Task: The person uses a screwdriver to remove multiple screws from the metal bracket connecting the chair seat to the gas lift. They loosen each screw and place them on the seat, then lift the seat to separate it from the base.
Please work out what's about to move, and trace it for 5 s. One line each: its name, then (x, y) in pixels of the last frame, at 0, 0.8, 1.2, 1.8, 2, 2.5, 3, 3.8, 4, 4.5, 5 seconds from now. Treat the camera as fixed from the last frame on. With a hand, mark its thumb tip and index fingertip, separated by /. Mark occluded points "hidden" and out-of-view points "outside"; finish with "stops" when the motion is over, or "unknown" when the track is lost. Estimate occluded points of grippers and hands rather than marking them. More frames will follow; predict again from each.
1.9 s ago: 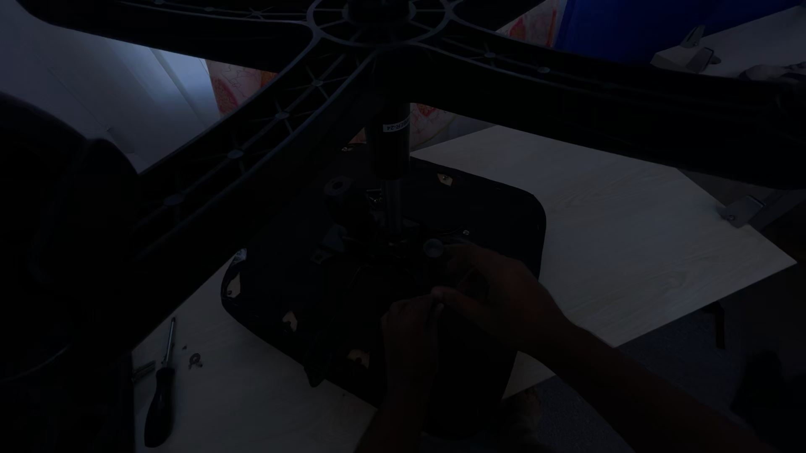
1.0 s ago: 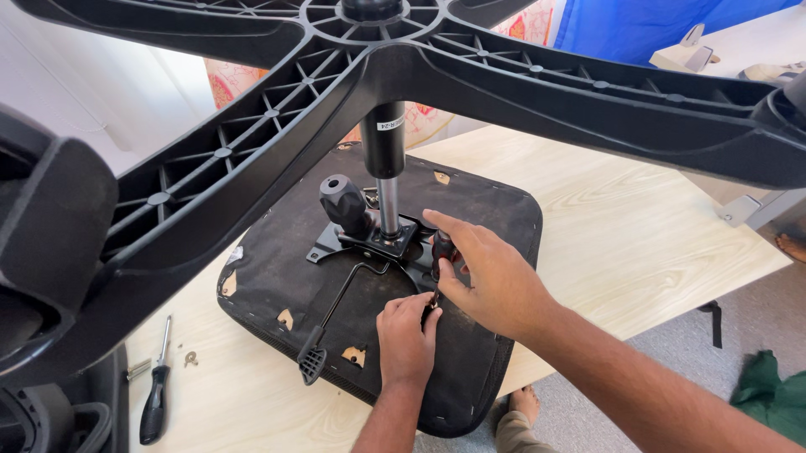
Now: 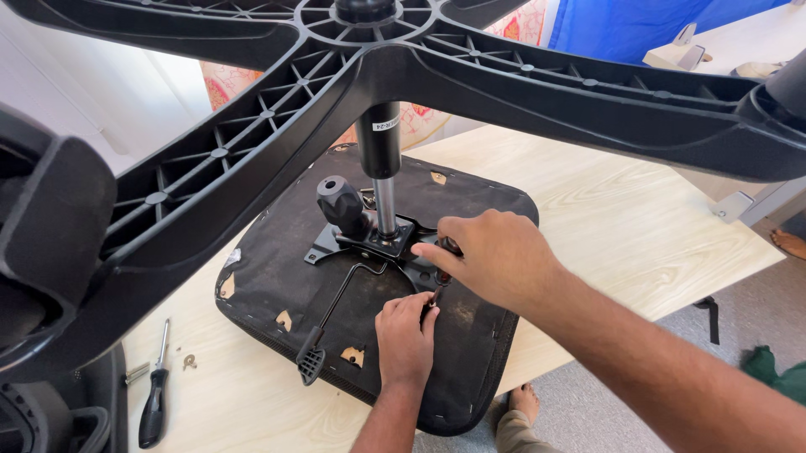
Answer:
left hand: (435, 309)/(430, 297) (460, 336)/(441, 304) stops
right hand: (421, 254)/(451, 244) (443, 258)/(436, 236) (433, 256)/(433, 225) (446, 267)/(455, 242) (445, 268)/(441, 248) (440, 271)/(427, 231) (445, 272)/(441, 238) (432, 277)/(433, 246) (439, 266)/(441, 242) (438, 266)/(449, 237) (434, 258)/(456, 249)

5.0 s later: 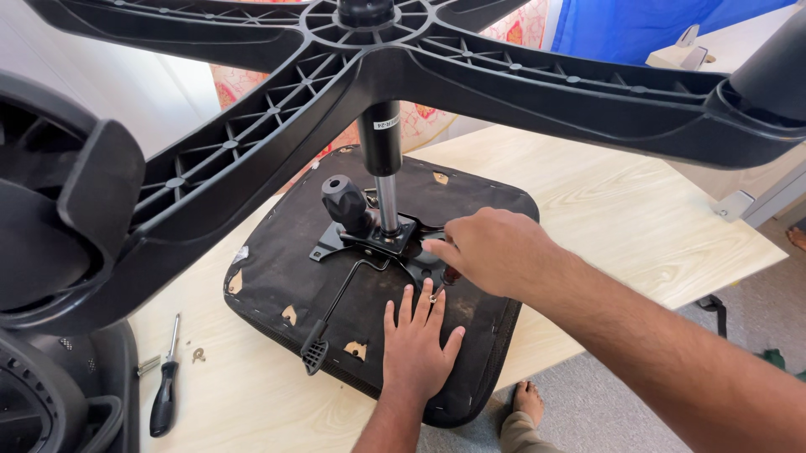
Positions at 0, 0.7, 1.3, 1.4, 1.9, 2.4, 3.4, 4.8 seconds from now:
right hand: (434, 250)/(456, 243) (441, 256)/(438, 217) (440, 258)/(437, 215) (428, 259)/(417, 206) (441, 258)/(434, 225) (439, 249)/(442, 227) (437, 242)/(429, 225) (432, 258)/(463, 256)

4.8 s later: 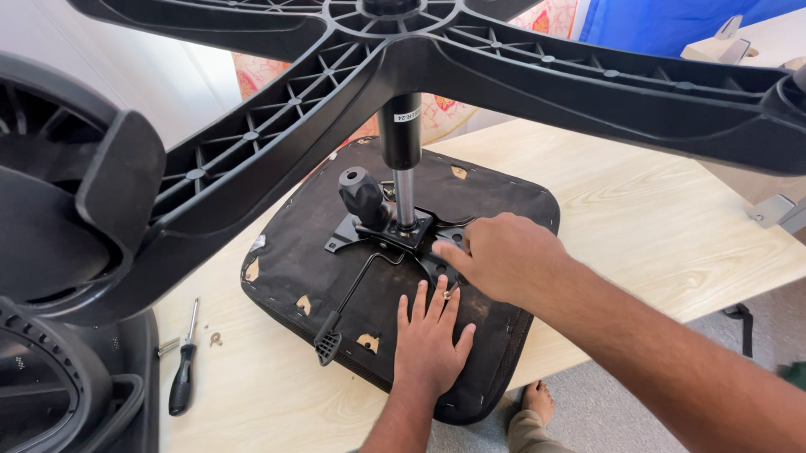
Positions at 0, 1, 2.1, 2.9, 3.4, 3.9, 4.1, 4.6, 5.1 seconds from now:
red and black screwdriver: (460, 277) (462, 268) (459, 266) (459, 267) (456, 266) (460, 266) (462, 269) (463, 267) (450, 254)
left hand: (471, 326)/(453, 287) (470, 327)/(453, 287) (471, 327)/(454, 288) (476, 329)/(452, 286) (524, 387)/(452, 287) (506, 378)/(454, 291) (500, 377)/(452, 290) (489, 389)/(445, 291) (506, 383)/(440, 290)
right hand: (451, 255)/(481, 254) (466, 253)/(460, 230) (453, 245)/(451, 218) (449, 233)/(460, 242) (451, 234)/(449, 232) (451, 236)/(449, 232) (456, 244)/(454, 238) (458, 268)/(447, 235) (442, 259)/(442, 231)

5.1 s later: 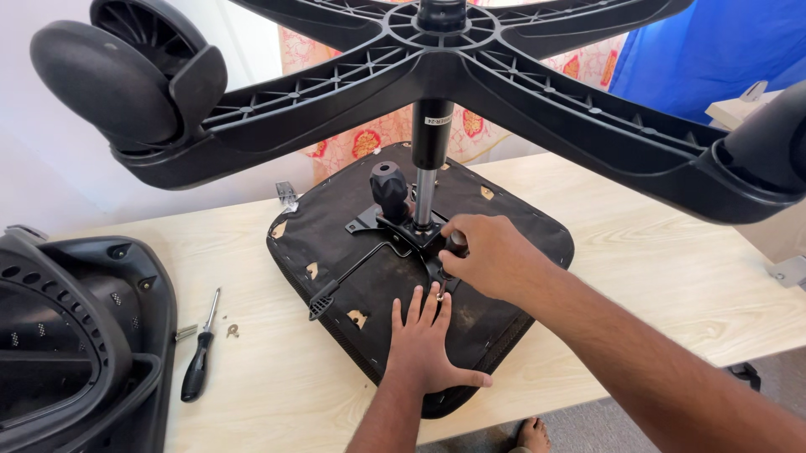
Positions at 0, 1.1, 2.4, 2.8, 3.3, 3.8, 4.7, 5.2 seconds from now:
red and black screwdriver: (453, 252) (450, 272) (456, 262) (457, 262) (459, 259) (456, 258) (453, 267) (453, 272)
left hand: (490, 390)/(440, 293) (491, 373)/(440, 293) stops
right hand: (445, 254)/(449, 231) (450, 258)/(443, 224) (448, 261)/(446, 227) (448, 253)/(433, 204) (457, 256)/(434, 215) (451, 248)/(437, 204) (450, 244)/(454, 236) (447, 247)/(432, 224)

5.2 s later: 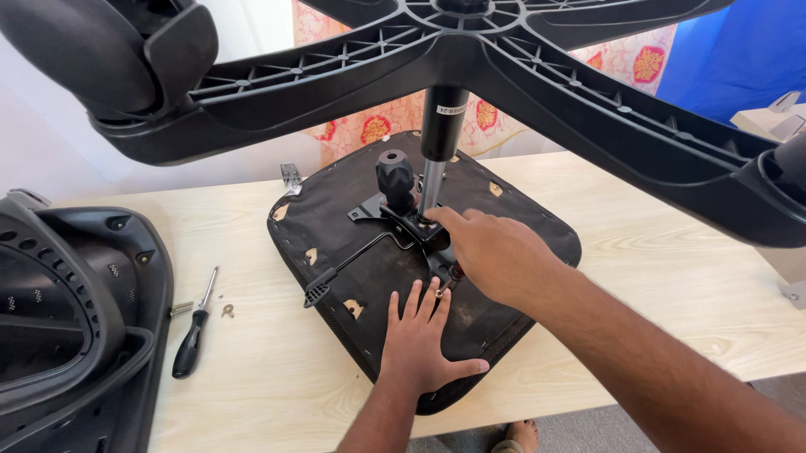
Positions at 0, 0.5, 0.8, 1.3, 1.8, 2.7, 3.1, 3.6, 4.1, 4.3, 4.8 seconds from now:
red and black screwdriver: (456, 269) (459, 266) (460, 255) (462, 255) (461, 256) (463, 263) (460, 273) (454, 269) (448, 269) (446, 266) (442, 259)
right hand: (452, 243)/(437, 218) (455, 231)/(472, 234) (452, 253)/(442, 217) (457, 261)/(440, 224) (453, 264)/(437, 222) (464, 247)/(452, 201) (462, 239)/(456, 203) (447, 244)/(459, 232) (445, 271)/(424, 215) (435, 256)/(440, 234) (436, 262)/(428, 248)

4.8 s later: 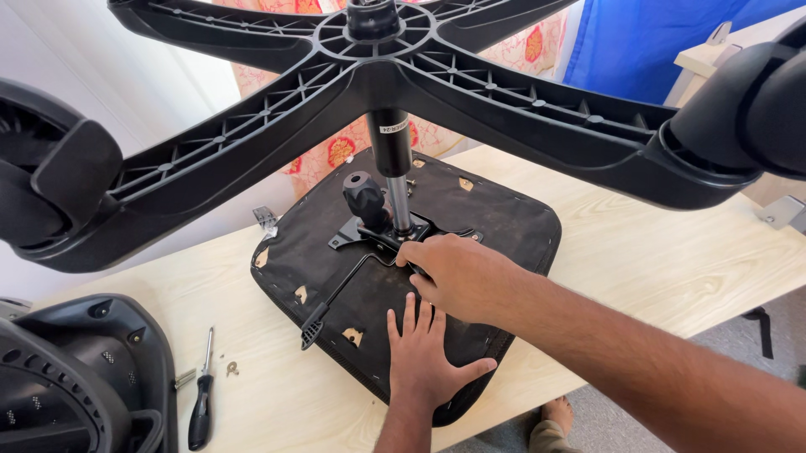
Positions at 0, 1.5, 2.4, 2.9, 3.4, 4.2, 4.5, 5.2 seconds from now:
red and black screwdriver: (422, 273) (429, 267) (511, 319) (535, 397) (585, 358) (606, 283) hidden hidden
small metal screw: hidden (432, 300) (442, 330) (447, 346) (483, 325) (528, 242) (523, 251) (536, 276)
left hand: (496, 367)/(435, 298) (496, 365)/(435, 298) (418, 339)/(418, 333) (466, 351)/(450, 334) (495, 326)/(479, 302) (534, 388)/(462, 347) (542, 394)/(467, 359) (495, 407)/(437, 361)
right hand: (417, 279)/(407, 265) (420, 262)/(414, 257) (526, 232)/(524, 236) (448, 336)/(448, 331) (499, 327)/(491, 327) (539, 249)/(531, 248) (536, 253)/(529, 250) (541, 278)/(546, 275)

